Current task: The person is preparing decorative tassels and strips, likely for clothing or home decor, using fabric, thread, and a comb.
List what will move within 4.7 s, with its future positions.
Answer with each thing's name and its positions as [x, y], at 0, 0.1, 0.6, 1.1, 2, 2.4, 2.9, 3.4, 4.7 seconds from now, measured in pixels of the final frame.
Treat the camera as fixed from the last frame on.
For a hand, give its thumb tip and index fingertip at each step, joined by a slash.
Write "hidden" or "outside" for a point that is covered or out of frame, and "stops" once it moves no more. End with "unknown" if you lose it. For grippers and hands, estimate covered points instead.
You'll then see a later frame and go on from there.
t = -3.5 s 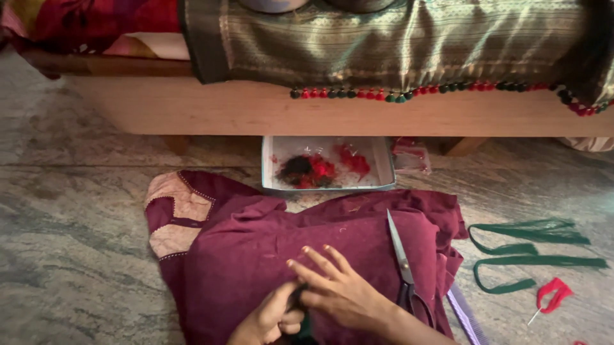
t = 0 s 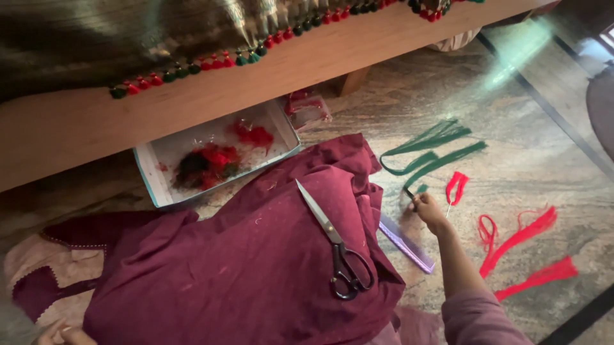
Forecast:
green thread bundle: [425, 172] [426, 174] [404, 177] [371, 170] [177, 288] [164, 304] [200, 301] [140, 340] [191, 261]
left hand: [63, 316]/[60, 318] [66, 316]/[64, 318] [350, 248]/[334, 191] [320, 237]/[324, 241] [126, 302]/[141, 310] [97, 331]/[111, 329] [168, 285]/[148, 274] [281, 253]/[273, 250] [265, 233]/[261, 227]
right hand: [414, 196]/[411, 199] [418, 192]/[416, 195] [440, 161]/[431, 161] [433, 118]/[428, 124] [282, 246]/[284, 252] [290, 241]/[291, 246] [278, 245]/[281, 249] [285, 253]/[281, 253] [333, 119]/[327, 115]

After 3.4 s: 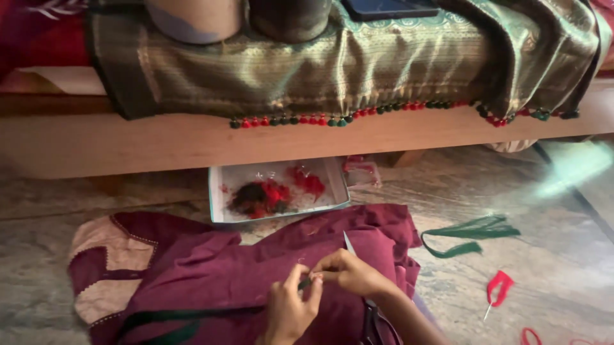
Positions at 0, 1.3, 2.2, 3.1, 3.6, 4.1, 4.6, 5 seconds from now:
green thread bundle: [197, 313] [244, 276] [200, 272] [133, 340] outside outside outside outside
sewing needle: hidden hidden hidden [330, 265] [310, 269] [276, 299] [286, 278] [283, 271]
left hand: [319, 276]/[312, 271] [303, 256]/[302, 249] [288, 242]/[289, 241] [219, 261]/[237, 235] [220, 283]/[234, 234] [224, 292]/[237, 233] [227, 293]/[242, 237] [230, 289]/[248, 240]
right hand: [319, 278]/[314, 277] [373, 173]/[368, 168] [378, 183]/[381, 183] [342, 274]/[340, 271] [310, 301]/[299, 291] [275, 332]/[266, 320] [267, 310]/[275, 287] [267, 300]/[270, 288]

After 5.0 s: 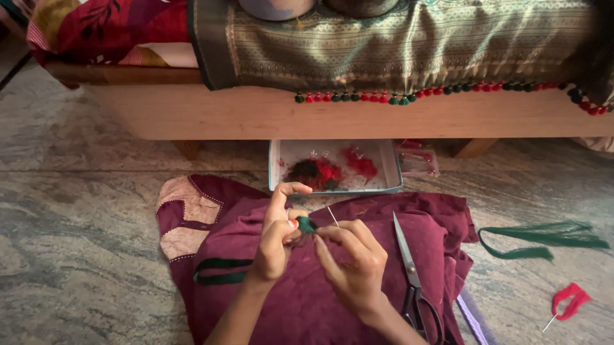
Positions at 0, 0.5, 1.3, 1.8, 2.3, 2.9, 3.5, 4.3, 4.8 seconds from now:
sewing needle: [333, 217] [356, 209] [334, 215] [324, 211] [322, 212] [343, 199] [343, 204] [342, 209] [347, 221]
left hand: [290, 225]/[306, 191] [282, 201]/[297, 185] [288, 216]/[303, 185] [292, 214]/[306, 188] [285, 208]/[301, 188] [295, 208]/[305, 192] [319, 215]/[321, 203] [330, 244]/[331, 235] [321, 238]/[325, 233]
right hand: [319, 239]/[322, 227] [339, 234]/[339, 222] [324, 242]/[320, 231] [313, 239]/[313, 231] [315, 237]/[317, 236] [339, 223]/[331, 207] [316, 241]/[309, 231] [345, 235]/[333, 232] [359, 230]/[353, 222]

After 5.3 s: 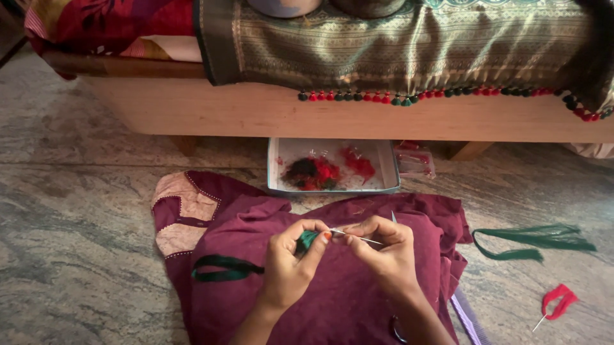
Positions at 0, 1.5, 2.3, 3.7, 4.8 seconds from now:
green thread bundle: [232, 265] [242, 272] [243, 275] [246, 275] [249, 271]
sewing needle: [353, 237] [332, 229] hidden [345, 264] hidden
left hand: [326, 235]/[329, 233] [317, 225]/[321, 226] [318, 234]/[321, 235] [342, 244]/[343, 230] [329, 228]/[341, 229]
right hand: [351, 238]/[350, 236] [339, 238]/[338, 233] [332, 241]/[331, 230] [350, 235]/[345, 238] [352, 235]/[346, 232]

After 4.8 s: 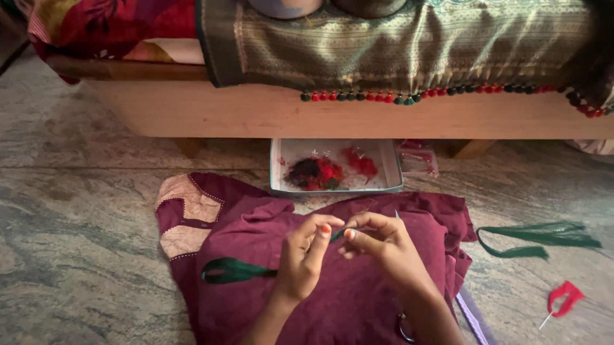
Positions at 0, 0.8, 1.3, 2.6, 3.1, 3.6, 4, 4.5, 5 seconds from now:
green thread bundle: [249, 271] [264, 269] [265, 266] [264, 265] [263, 266] [266, 266] [299, 250] [327, 231] [349, 211]
sewing needle: hidden [354, 230] [354, 236] [340, 241] [339, 244] [338, 243] [342, 239] [339, 231] [380, 182]
left hand: [328, 227]/[340, 227] [343, 224]/[348, 224] [351, 239]/[349, 235] [326, 236]/[329, 237] [331, 244]/[327, 242] [329, 254]/[325, 254] [333, 292]/[329, 293] outside [279, 259]/[277, 248]
right hand: [351, 234]/[346, 231] [356, 238]/[351, 238] [359, 242]/[359, 239] [346, 247]/[348, 243] [343, 248]/[345, 244] [343, 246]/[345, 241] [348, 241]/[352, 238] [345, 234]/[350, 233] [389, 184]/[393, 183]

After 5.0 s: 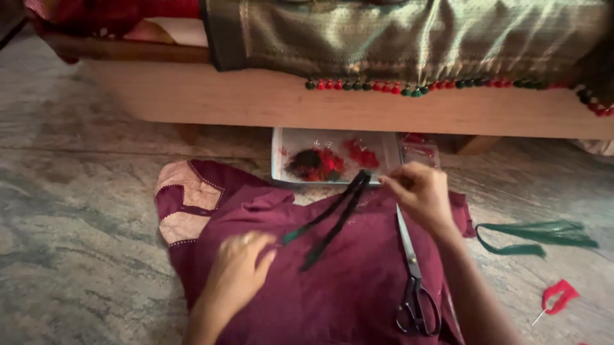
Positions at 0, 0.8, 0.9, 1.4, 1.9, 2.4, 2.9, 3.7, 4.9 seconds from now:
green thread bundle: [345, 206] [357, 187] [357, 184] [377, 186] [347, 184] [395, 207] [364, 223] [362, 216] [393, 256]
sewing needle: [377, 177] [393, 133] [391, 133] [378, 133] [366, 133] [402, 163] [376, 173] [383, 159] [346, 285]
black-handled scissors: [413, 268] [413, 268] [413, 268] [413, 268] [413, 268] [414, 285] [406, 316] [386, 322] [385, 319]
purple comb: [473, 318] [473, 318] [473, 318] [473, 318] [473, 318] [473, 318] [473, 318] [473, 318] [467, 284]
left hand: [273, 253]/[272, 241] [385, 146]/[383, 138] [381, 145]/[377, 137] [383, 147]/[385, 124] [363, 143]/[366, 138] [396, 175]/[401, 176] [364, 184]/[374, 182] [378, 166]/[388, 166] [328, 295]/[340, 286]
right hand: [386, 179]/[390, 178] [403, 119]/[403, 120] [400, 119]/[400, 120] [397, 128]/[397, 124] [417, 210]/[426, 200] [405, 296]/[419, 281] [406, 319]/[413, 309] [400, 326]/[401, 322] [455, 305]/[460, 308]

